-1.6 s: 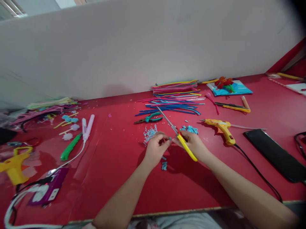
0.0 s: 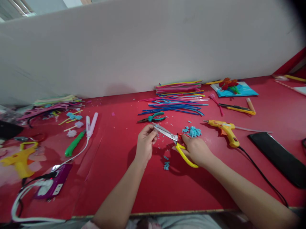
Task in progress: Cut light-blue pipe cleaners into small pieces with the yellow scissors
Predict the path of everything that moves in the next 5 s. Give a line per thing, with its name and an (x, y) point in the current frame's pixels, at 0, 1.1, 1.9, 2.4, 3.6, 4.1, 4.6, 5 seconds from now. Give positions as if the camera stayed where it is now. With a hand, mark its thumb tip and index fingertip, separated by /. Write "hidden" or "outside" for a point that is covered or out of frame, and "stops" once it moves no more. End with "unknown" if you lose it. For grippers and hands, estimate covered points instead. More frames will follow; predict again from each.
yellow-handled scissors: (175, 139) (176, 139) (186, 131) (185, 133) (176, 141) stops
light-blue pipe cleaner piece: (156, 127) (156, 127) (172, 137) (177, 142) (157, 127) stops
left hand: (157, 130)/(157, 131) (157, 130)/(156, 131) (172, 139)/(172, 140) (177, 144)/(177, 145) (158, 131)/(158, 131) stops
right hand: (176, 147)/(184, 145) (176, 148)/(185, 145) (178, 140)/(179, 140) (179, 144)/(181, 143) (175, 149)/(182, 145) stops

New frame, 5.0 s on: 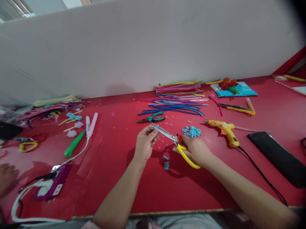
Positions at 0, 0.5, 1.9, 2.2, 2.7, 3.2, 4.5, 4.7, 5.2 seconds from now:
yellow-handled scissors: (176, 141) (184, 134) (178, 138) (175, 139) (175, 140) (175, 140) (187, 132) stops
light-blue pipe cleaner piece: (157, 127) (169, 136) (161, 130) (157, 127) (156, 128) (157, 128) (176, 143) stops
left hand: (158, 131)/(157, 132) (169, 139)/(168, 139) (162, 133)/(161, 133) (158, 131)/(157, 132) (157, 131)/(157, 131) (157, 131)/(157, 132) (177, 145)/(177, 146) (177, 147)/(176, 148) (176, 142)/(175, 148)
right hand: (177, 148)/(183, 147) (177, 141)/(180, 142) (176, 147)/(183, 144) (173, 148)/(181, 144) (174, 148)/(181, 145) (174, 148)/(182, 145) (179, 142)/(180, 140) stops

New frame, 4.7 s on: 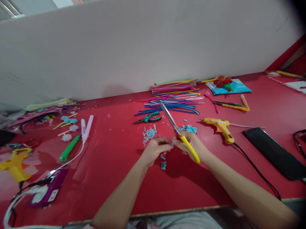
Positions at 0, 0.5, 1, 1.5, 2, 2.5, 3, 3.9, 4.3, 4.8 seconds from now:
yellow-handled scissors: (180, 134) (181, 133) (184, 129) (181, 133) (172, 137) (170, 139) (169, 140) (169, 140) (170, 140) (178, 134)
light-blue pipe cleaner piece: (172, 144) (172, 142) (173, 138) (172, 143) (156, 130) (150, 129) (149, 129) (149, 130) (150, 130) (171, 142)
left hand: (172, 147)/(172, 148) (171, 142)/(170, 148) (171, 142)/(172, 144) (173, 145)/(174, 145) (157, 133)/(156, 134) (151, 132)/(150, 133) (150, 133)/(149, 134) (150, 132)/(149, 135) (151, 133)/(150, 134) (171, 144)/(171, 145)
right hand: (175, 144)/(177, 144) (176, 142)/(177, 142) (176, 139)/(177, 140) (174, 143)/(176, 143) (171, 145)/(178, 141) (170, 147)/(178, 143) (170, 148)/(178, 144) (172, 147)/(178, 145) (173, 145)/(179, 145) (174, 143)/(176, 142)

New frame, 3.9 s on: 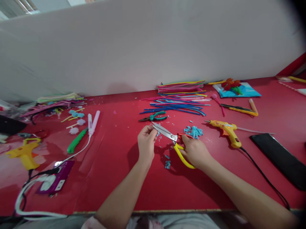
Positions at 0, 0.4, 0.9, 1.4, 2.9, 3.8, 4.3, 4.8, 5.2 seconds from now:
yellow-handled scissors: (175, 139) (176, 139) (185, 133) (198, 124) (185, 132) (177, 137) (176, 139) stops
light-blue pipe cleaner piece: (156, 128) (157, 128) (177, 141) hidden hidden hidden hidden hidden hidden
light-blue pipe cleaner piece: (167, 156) (167, 156) (167, 156) (167, 156) (176, 141) (160, 126) stops
left hand: (157, 130)/(156, 132) (157, 131)/(156, 132) (177, 143)/(177, 144) (167, 135)/(167, 137) (174, 144)/(174, 146) (161, 130)/(160, 129) (159, 130)/(158, 131) stops
right hand: (177, 147)/(183, 144) (179, 145)/(184, 145) (181, 143)/(182, 142) (201, 130)/(203, 133) (183, 142)/(184, 142) (176, 146)/(183, 142) stops

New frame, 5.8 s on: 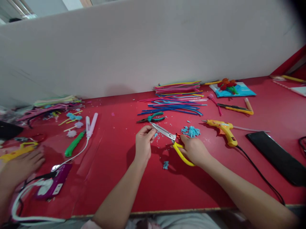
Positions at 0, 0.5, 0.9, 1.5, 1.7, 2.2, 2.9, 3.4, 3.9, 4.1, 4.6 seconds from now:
yellow-handled scissors: (174, 139) (184, 130) (181, 133) (174, 138) (173, 139) (173, 139) (174, 139) (185, 130) (181, 133) (178, 135) (173, 140)
light-blue pipe cleaner piece: (155, 128) (175, 140) (175, 142) (154, 126) (154, 127) (154, 128) (155, 127) (173, 137) (175, 141) (168, 133) (155, 127)
left hand: (156, 130)/(155, 131) (175, 143)/(176, 145) (177, 144)/(176, 144) (156, 131)/(155, 130) (155, 131)/(155, 131) (155, 130)/(154, 131) (155, 130)/(155, 131) (173, 140)/(173, 141) (177, 145)/(176, 145) (168, 137)/(167, 136) (156, 131)/(155, 132)
right hand: (176, 146)/(182, 144) (177, 140)/(178, 140) (176, 140)/(180, 142) (173, 148)/(181, 144) (174, 147)/(181, 144) (174, 146)/(182, 144) (177, 146)/(183, 145) (178, 139)/(178, 139) (177, 141)/(180, 142) (177, 142)/(182, 142) (173, 148)/(181, 144)

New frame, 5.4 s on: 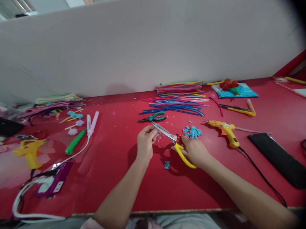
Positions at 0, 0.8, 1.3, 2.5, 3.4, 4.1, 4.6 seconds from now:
yellow-handled scissors: (175, 140) (187, 130) (184, 133) (176, 139) (185, 131) (195, 124) (198, 121)
light-blue pipe cleaner piece: (156, 128) (177, 141) (175, 140) (157, 127) (176, 140) hidden hidden
left hand: (157, 130)/(157, 131) (177, 142)/(178, 144) (176, 142)/(174, 142) (158, 130)/(157, 130) (176, 143)/(175, 144) (172, 137)/(170, 144) (170, 146)/(171, 147)
right hand: (175, 147)/(183, 146) (180, 140)/(180, 140) (179, 142)/(184, 143) (176, 147)/(183, 145) (179, 141)/(180, 140) (189, 133)/(190, 135) (200, 129)/(202, 132)

